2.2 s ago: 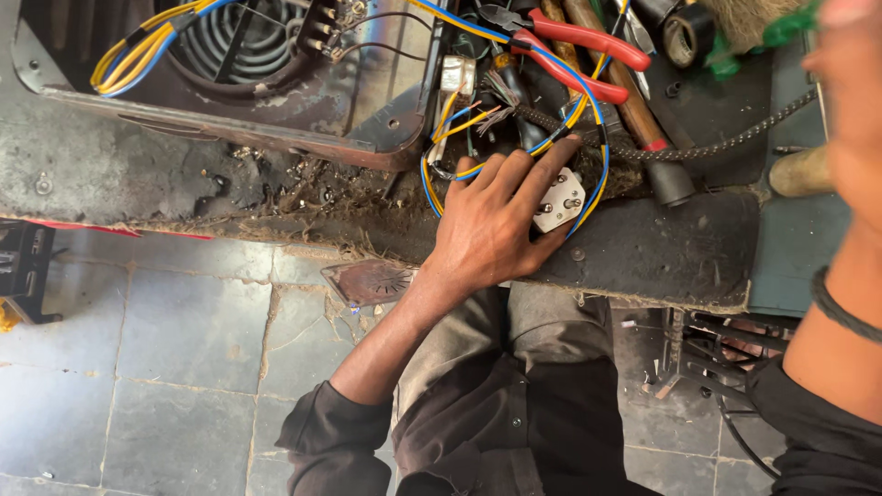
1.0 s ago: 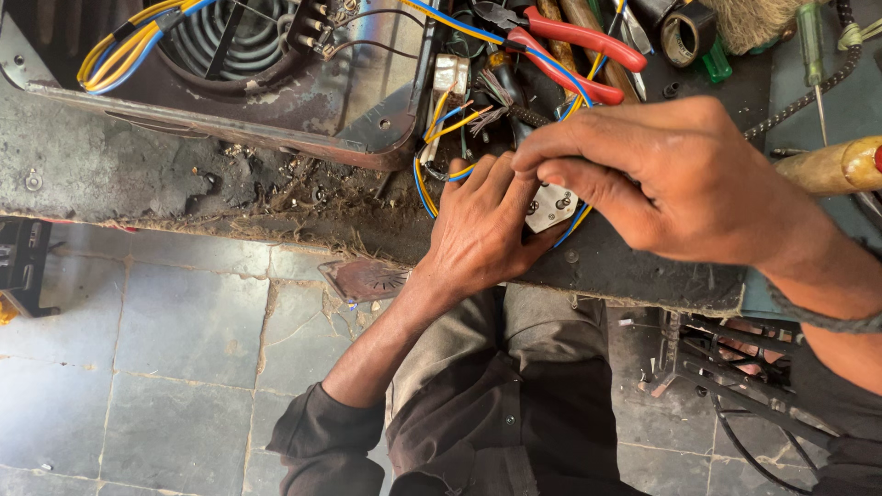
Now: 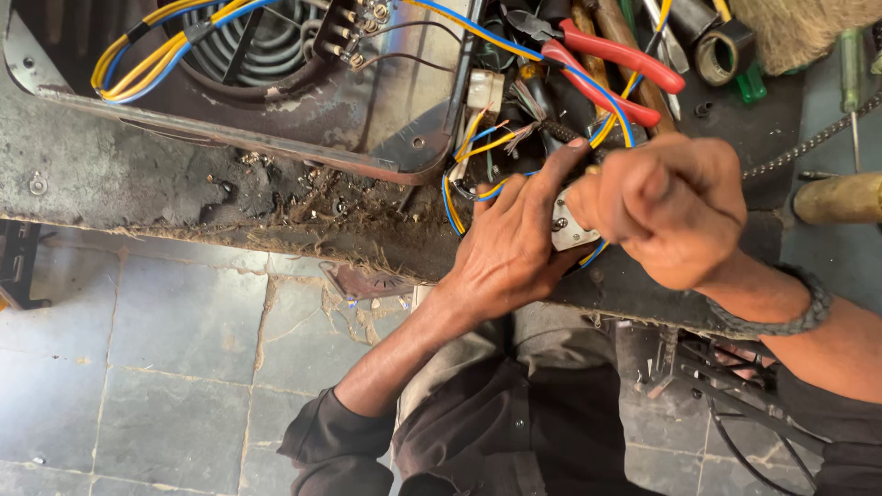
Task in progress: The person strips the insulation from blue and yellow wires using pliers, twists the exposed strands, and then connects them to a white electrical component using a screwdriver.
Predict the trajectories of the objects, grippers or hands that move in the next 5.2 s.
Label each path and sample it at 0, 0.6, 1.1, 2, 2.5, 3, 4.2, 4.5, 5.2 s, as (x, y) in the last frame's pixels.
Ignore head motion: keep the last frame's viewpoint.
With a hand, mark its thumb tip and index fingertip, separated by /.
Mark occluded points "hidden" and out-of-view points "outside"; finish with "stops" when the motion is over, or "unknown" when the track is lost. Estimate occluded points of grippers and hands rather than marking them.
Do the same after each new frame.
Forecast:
left hand: (586, 250)/(565, 143) (592, 258)/(547, 134) (579, 263)/(548, 135) (576, 264)/(556, 140) (571, 258)/(565, 177) (571, 253)/(566, 153) (567, 255)/(569, 132) (571, 251)/(577, 177) (565, 251)/(593, 198)
right hand: (671, 165)/(647, 225) (625, 170)/(632, 223) (629, 186)/(634, 252) (612, 168)/(604, 229) (573, 177)/(647, 139) (595, 215)/(622, 169) (618, 209)/(651, 165) (606, 208)/(643, 173) (618, 239)/(627, 208)

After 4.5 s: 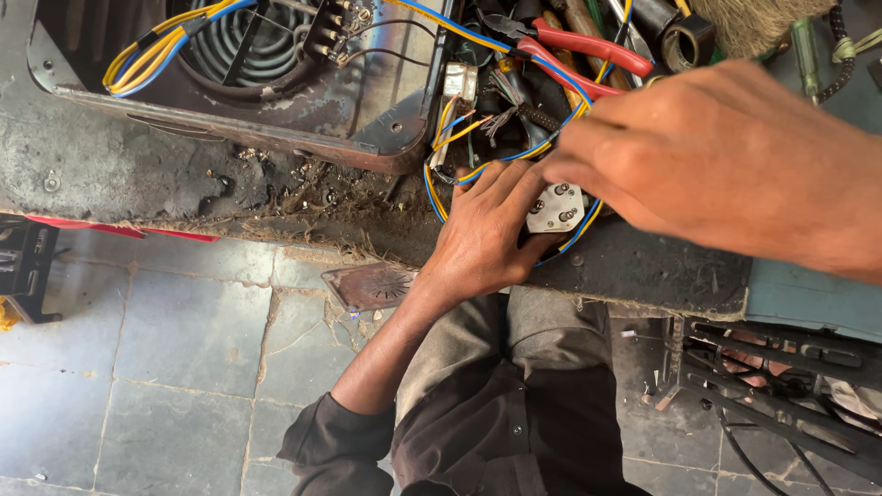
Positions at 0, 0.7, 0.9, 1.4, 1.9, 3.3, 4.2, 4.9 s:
left hand: (556, 240)/(554, 167) (551, 241)/(571, 186) (550, 243)/(574, 205) (561, 244)/(577, 175) (554, 242)/(564, 176) (557, 244)/(568, 159) (557, 239)/(571, 149) (554, 236)/(571, 146)
right hand: (579, 190)/(611, 157) (586, 208)/(593, 181) (583, 227)/(603, 203) (585, 239)/(614, 211) (572, 270)/(587, 225) (628, 241)/(620, 269) (600, 250)/(618, 213) (613, 267)/(592, 221)

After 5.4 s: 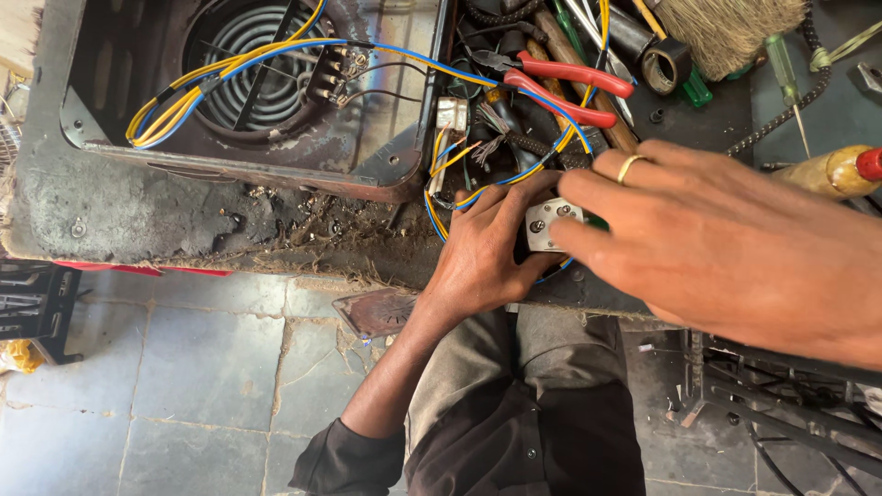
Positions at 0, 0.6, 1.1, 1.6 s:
green-handled screwdriver: (595, 220) (588, 238) (793, 187) (613, 243)
right hand: (623, 274)/(563, 227) (624, 271)/(579, 263) (687, 228)/(668, 204) (570, 262)/(557, 193)

